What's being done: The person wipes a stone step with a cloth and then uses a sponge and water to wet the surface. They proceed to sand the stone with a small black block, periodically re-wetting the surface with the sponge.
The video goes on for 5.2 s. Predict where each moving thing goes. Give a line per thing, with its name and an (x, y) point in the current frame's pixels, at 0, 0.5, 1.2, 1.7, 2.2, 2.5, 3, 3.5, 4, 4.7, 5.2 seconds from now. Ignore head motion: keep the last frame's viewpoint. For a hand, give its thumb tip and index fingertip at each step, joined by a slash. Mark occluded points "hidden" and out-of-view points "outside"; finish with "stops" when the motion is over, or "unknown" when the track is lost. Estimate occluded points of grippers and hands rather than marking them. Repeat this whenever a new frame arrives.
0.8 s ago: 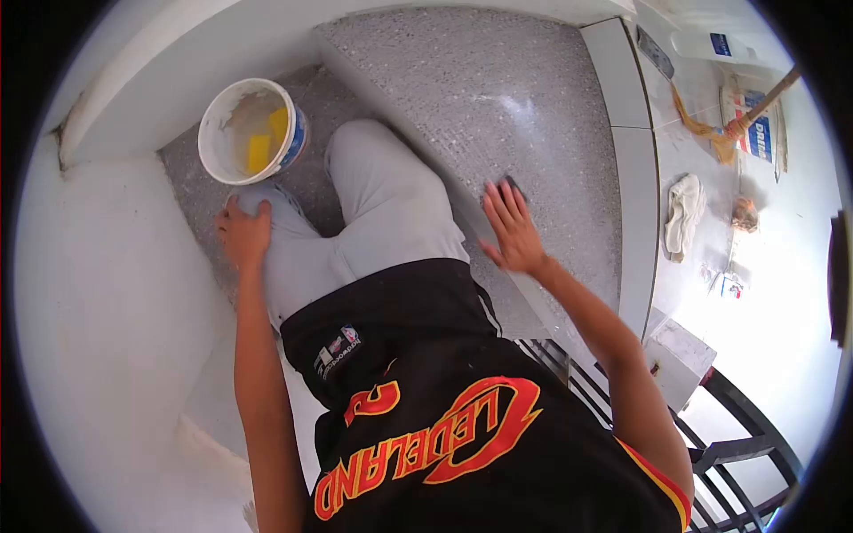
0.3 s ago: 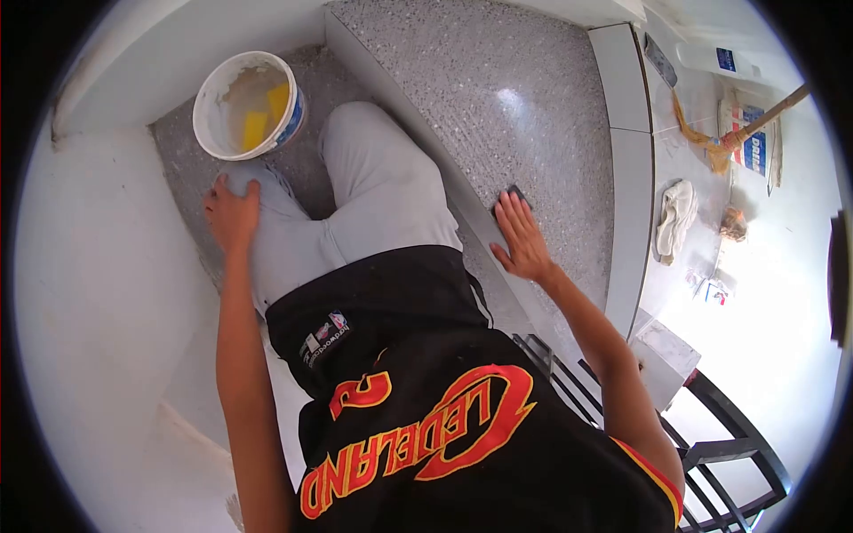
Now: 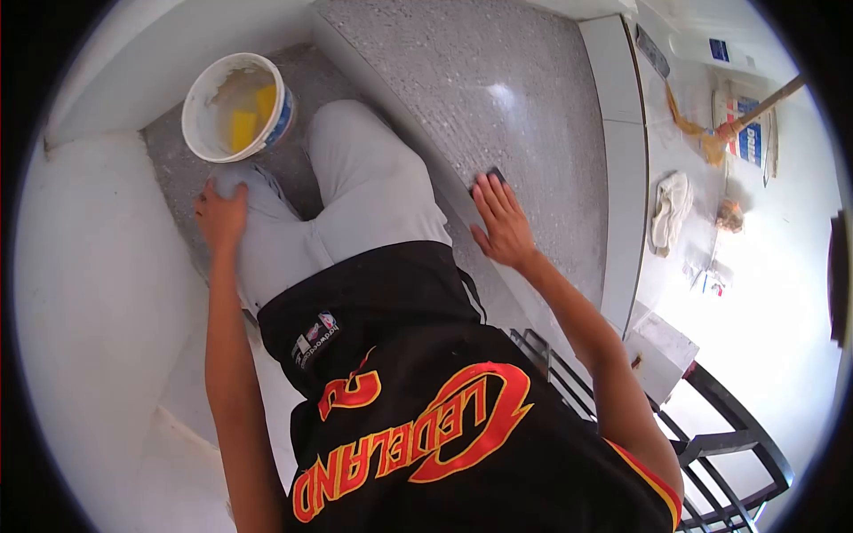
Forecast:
small black sanding block: (489, 181) (482, 165) (513, 215) (396, 37) (503, 169) (417, 31) (450, 67) (443, 73) (430, 55) (424, 32) (434, 87)
right hand: (468, 214)/(470, 173) (458, 211)/(464, 172) (479, 241)/(498, 211) (355, 71)/(372, 33) (468, 213)/(489, 169) (385, 81)/(404, 39) (410, 105)/(429, 66) (430, 78)/(436, 73) (424, 65)/(429, 65) (418, 43)/(420, 43) (411, 117)/(426, 89)

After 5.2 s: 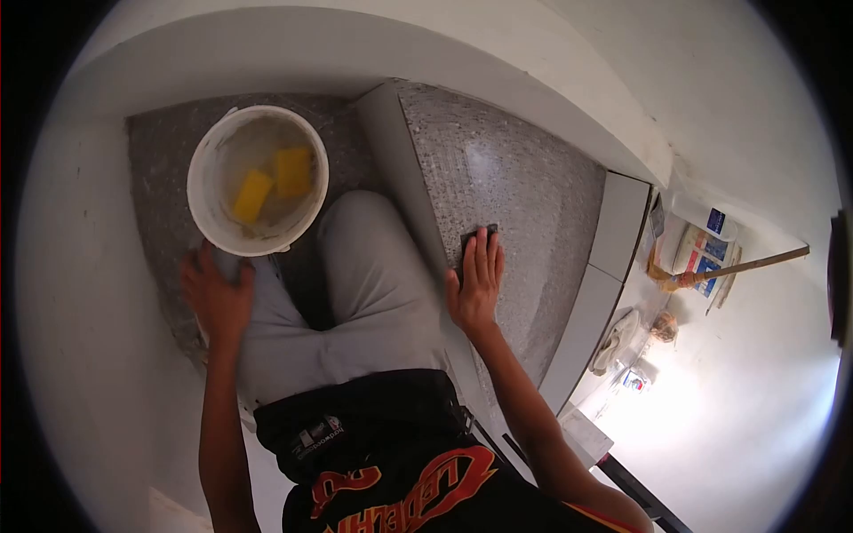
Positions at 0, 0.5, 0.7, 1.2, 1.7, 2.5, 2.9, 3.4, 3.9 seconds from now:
small black sanding block: (478, 239) (496, 244) (449, 164) (438, 124) (457, 149) (472, 163) (502, 343) (498, 383) (507, 409)
right hand: (448, 262)/(470, 235) (449, 264)/(485, 228) (410, 206)/(458, 163) (400, 155)/(449, 112) (412, 177)/(449, 140) (413, 214)/(447, 162) (461, 361)/(495, 341) (475, 384)/(503, 377) (498, 386)/(510, 391)

